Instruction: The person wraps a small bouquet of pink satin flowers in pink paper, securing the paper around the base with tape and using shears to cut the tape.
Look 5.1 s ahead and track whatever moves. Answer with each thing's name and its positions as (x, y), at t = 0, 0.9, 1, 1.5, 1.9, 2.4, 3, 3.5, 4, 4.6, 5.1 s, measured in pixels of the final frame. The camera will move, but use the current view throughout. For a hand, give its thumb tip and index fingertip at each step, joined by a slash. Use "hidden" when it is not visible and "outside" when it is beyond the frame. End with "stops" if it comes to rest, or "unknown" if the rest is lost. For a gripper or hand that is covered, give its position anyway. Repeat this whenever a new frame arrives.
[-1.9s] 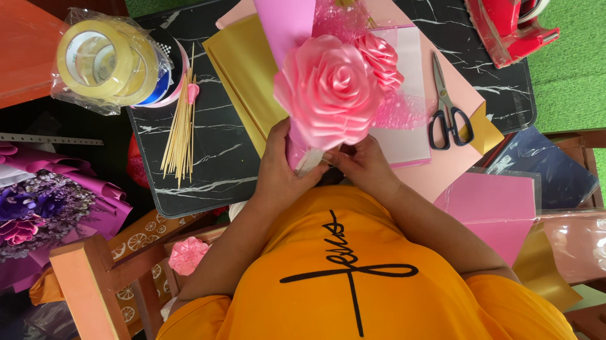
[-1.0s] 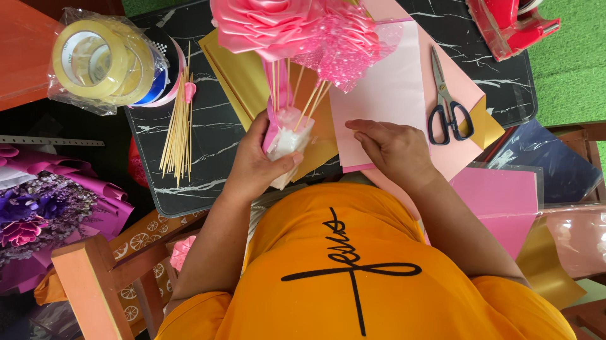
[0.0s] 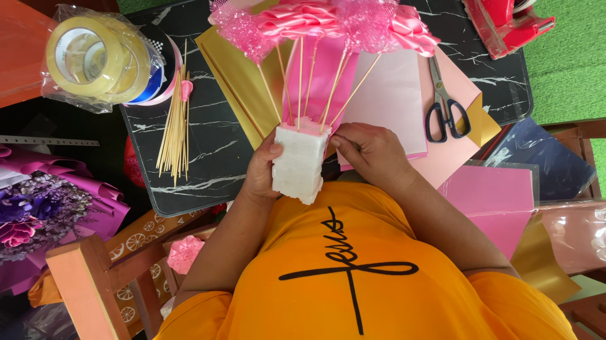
pink satin flower bouquet: (311, 80) (289, 86) (285, 80) (317, 86) (290, 78) (293, 85) (296, 86) (286, 87) (285, 87) (284, 88) (274, 91)
roll of clear tape: hidden (358, 128) (359, 123) (355, 140) (388, 111) (376, 111) stops
black-handled shears: (441, 98) (441, 98) (441, 98) (441, 98) (441, 98) (441, 98) (441, 98) (437, 96) (393, 177) (356, 166) (344, 165)
left hand: (284, 149)/(303, 121) (307, 135)/(306, 110) (293, 135)/(305, 108) (330, 162)/(306, 112) (311, 146)/(285, 108) (314, 139)/(301, 119) (313, 141)/(302, 121) (310, 139)/(299, 120) (313, 139)/(298, 120) (312, 140)/(298, 122) (304, 144)/(292, 128)
right hand: (334, 136)/(329, 142) (333, 131)/(340, 123) (333, 132)/(345, 123) (335, 155)/(331, 135) (371, 130)/(372, 114) (435, 283)/(394, 270) (503, 321)/(497, 312) (445, 123)/(452, 111) (414, 208)/(400, 183) (372, 180)/(365, 171) (351, 179)/(351, 168)

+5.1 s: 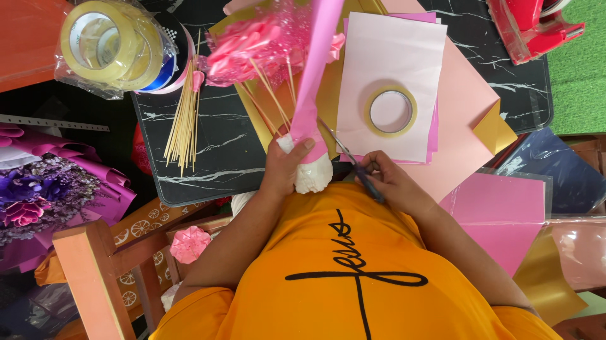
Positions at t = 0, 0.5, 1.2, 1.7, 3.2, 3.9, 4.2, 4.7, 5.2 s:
pink satin flower bouquet: (289, 85) (285, 89) (300, 97) (300, 74) (263, 61) stops
roll of clear tape: (390, 110) (390, 110) (390, 110) (390, 110) (310, 99) (177, 57) (308, 121) (329, 121) (475, 126)
black-handled shears: (355, 164) (342, 158) (352, 153) stops
left hand: (315, 140)/(303, 124) (303, 154)/(305, 130) (317, 174)/(311, 119) (312, 134)/(256, 88) (291, 84)/(296, 66) (140, 28)/(150, 5) (288, 99)/(299, 77) (316, 100)/(317, 84) (450, 110)/(462, 114)
right hand: (361, 179)/(361, 168) (348, 171)/(348, 155) (339, 157)/(343, 149) (343, 164)/(345, 129) (333, 174)/(326, 146) (332, 177)/(329, 153) (330, 177)/(346, 96) (354, 158)/(353, 147) (517, 133)/(510, 126)

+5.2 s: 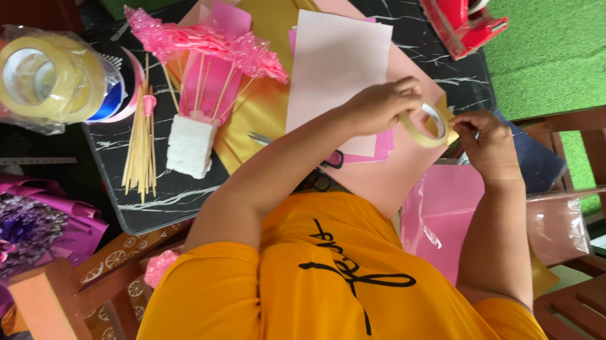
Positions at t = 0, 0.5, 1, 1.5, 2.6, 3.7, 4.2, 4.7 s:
roll of clear tape: (424, 124) (441, 80) (445, 85) stops
black-handled shears: (317, 162) (317, 162) (317, 162) (317, 162) (317, 162) (298, 169) (230, 158) (230, 158)
two-sided pink paper sheet: (339, 76) (339, 76) (339, 76) (339, 76) (333, 90) (335, 90) (342, 101) (332, 102)
left hand: (396, 111)/(407, 114) (407, 74)/(424, 70) (411, 78)/(436, 72) (315, 85)/(308, 58) (303, 144)/(296, 122) (302, 174)/(311, 150) (304, 163)/(306, 139) (324, 154)/(326, 118)
right hand: (461, 126)/(454, 121) (474, 109)/(479, 105) (491, 110)/(493, 101) (499, 140)/(505, 135) (363, 70)/(396, 13) (390, 54)/(396, 57) (398, 52)/(404, 55) (375, 142)/(388, 118)

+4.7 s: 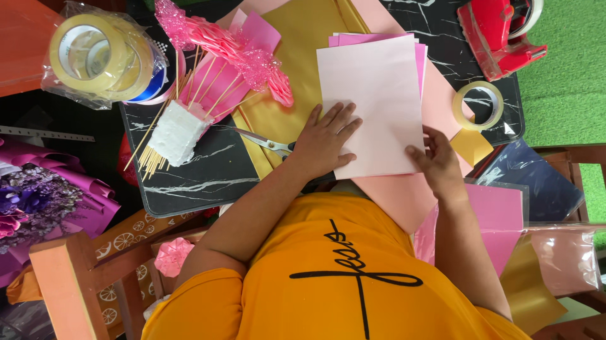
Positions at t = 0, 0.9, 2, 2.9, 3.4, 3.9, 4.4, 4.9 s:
two-sided pink paper sheet: (371, 106) (356, 103) (356, 108) (368, 104) (368, 105) (368, 105) (369, 105) (506, 115)
left hand: (353, 157)/(359, 121) (343, 132)/(348, 104) (354, 151)/(350, 113) (360, 145)/(365, 112) (362, 149)/(366, 115) (366, 150)/(367, 112) (336, 145)/(337, 115) (349, 143)/(351, 118)
right hand: (407, 149)/(421, 128) (343, 158)/(345, 148) (352, 102)/(353, 82) (368, 93)/(370, 73) (369, 88)/(379, 65) (372, 92)/(378, 67) (377, 92)/(381, 66) (524, 116)/(554, 87)

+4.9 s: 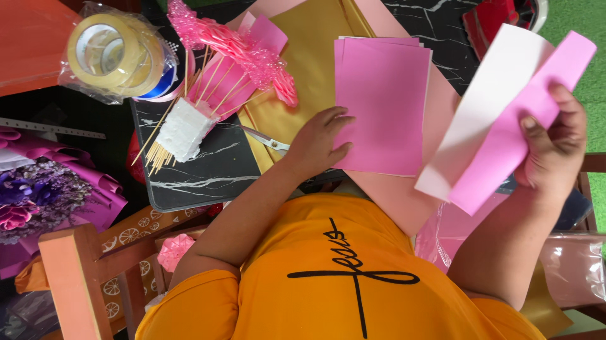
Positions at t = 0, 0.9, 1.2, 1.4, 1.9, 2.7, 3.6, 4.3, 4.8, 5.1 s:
two-sided pink paper sheet: (507, 118) (488, 164) (484, 167) (485, 167) (475, 171) (478, 178) (482, 183) (484, 183) (462, 149) (409, 105)
two-sided pink paper sheet: (382, 106) (382, 103) (383, 99) (386, 95) (382, 58) (416, 89) (413, 98) (399, 92) (361, 91) (325, 92)
two-sided pink paper sheet: hidden hidden hidden hidden (473, 48) (496, 63) (477, 90) stops
left hand: (350, 143)/(353, 119) (376, 173)/(386, 147) (376, 161)/(380, 153) (380, 147)/(380, 146) (349, 86)/(350, 83) (397, 151)/(394, 144) (384, 108)/(378, 66) (379, 94)/(371, 44) (343, 97)/(342, 67) (314, 98)/(300, 58)
right hand: (525, 120)/(556, 91) (511, 162)/(532, 137) (508, 165)/(528, 139) (510, 166)/(530, 140) (495, 164)/(507, 140) (501, 170)/(513, 145) (506, 176)/(518, 152) (507, 176)/(519, 152) (490, 144)/(503, 116) (429, 97)/(440, 72)

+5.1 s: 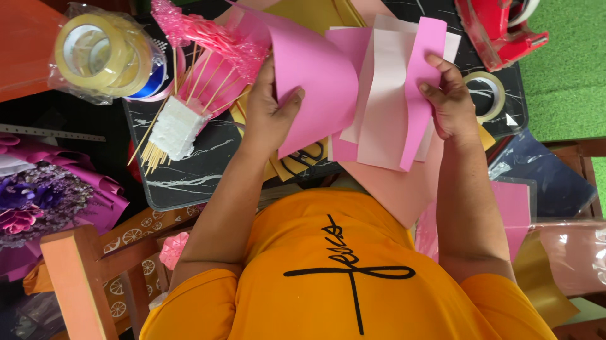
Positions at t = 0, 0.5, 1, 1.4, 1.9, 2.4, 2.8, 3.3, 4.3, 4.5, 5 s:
two-sided pink paper sheet: (401, 94) (447, 120) (482, 158) (478, 161) (500, 166) (491, 163) (453, 160) (449, 163) (374, 124) (375, 126) (399, 126)
two-sided pink paper sheet: (311, 83) (237, 70) (355, 80) (353, 82) (358, 88) (358, 89) (359, 91) (360, 91) (339, 52) (347, 45) (354, 62)
left hand: (300, 91)/(283, 49) (238, 77)/(174, 19) (364, 120)/(384, 92) (360, 125)/(382, 92) (354, 101)/(339, 57) (329, 114)/(314, 64) (333, 129)/(317, 62) (344, 100)/(311, 64) (328, 90)/(331, 46) (358, 90)/(354, 44) (376, 82)/(369, 48)
right hand: (420, 85)/(431, 58) (480, 111)/(491, 83) (519, 152)/(530, 127) (514, 153)/(524, 131) (543, 163)/(555, 143) (533, 159)/(544, 138) (487, 150)/(494, 125) (484, 152)/(487, 129) (396, 108)/(394, 85) (397, 111)/(395, 87) (427, 118)/(433, 91)

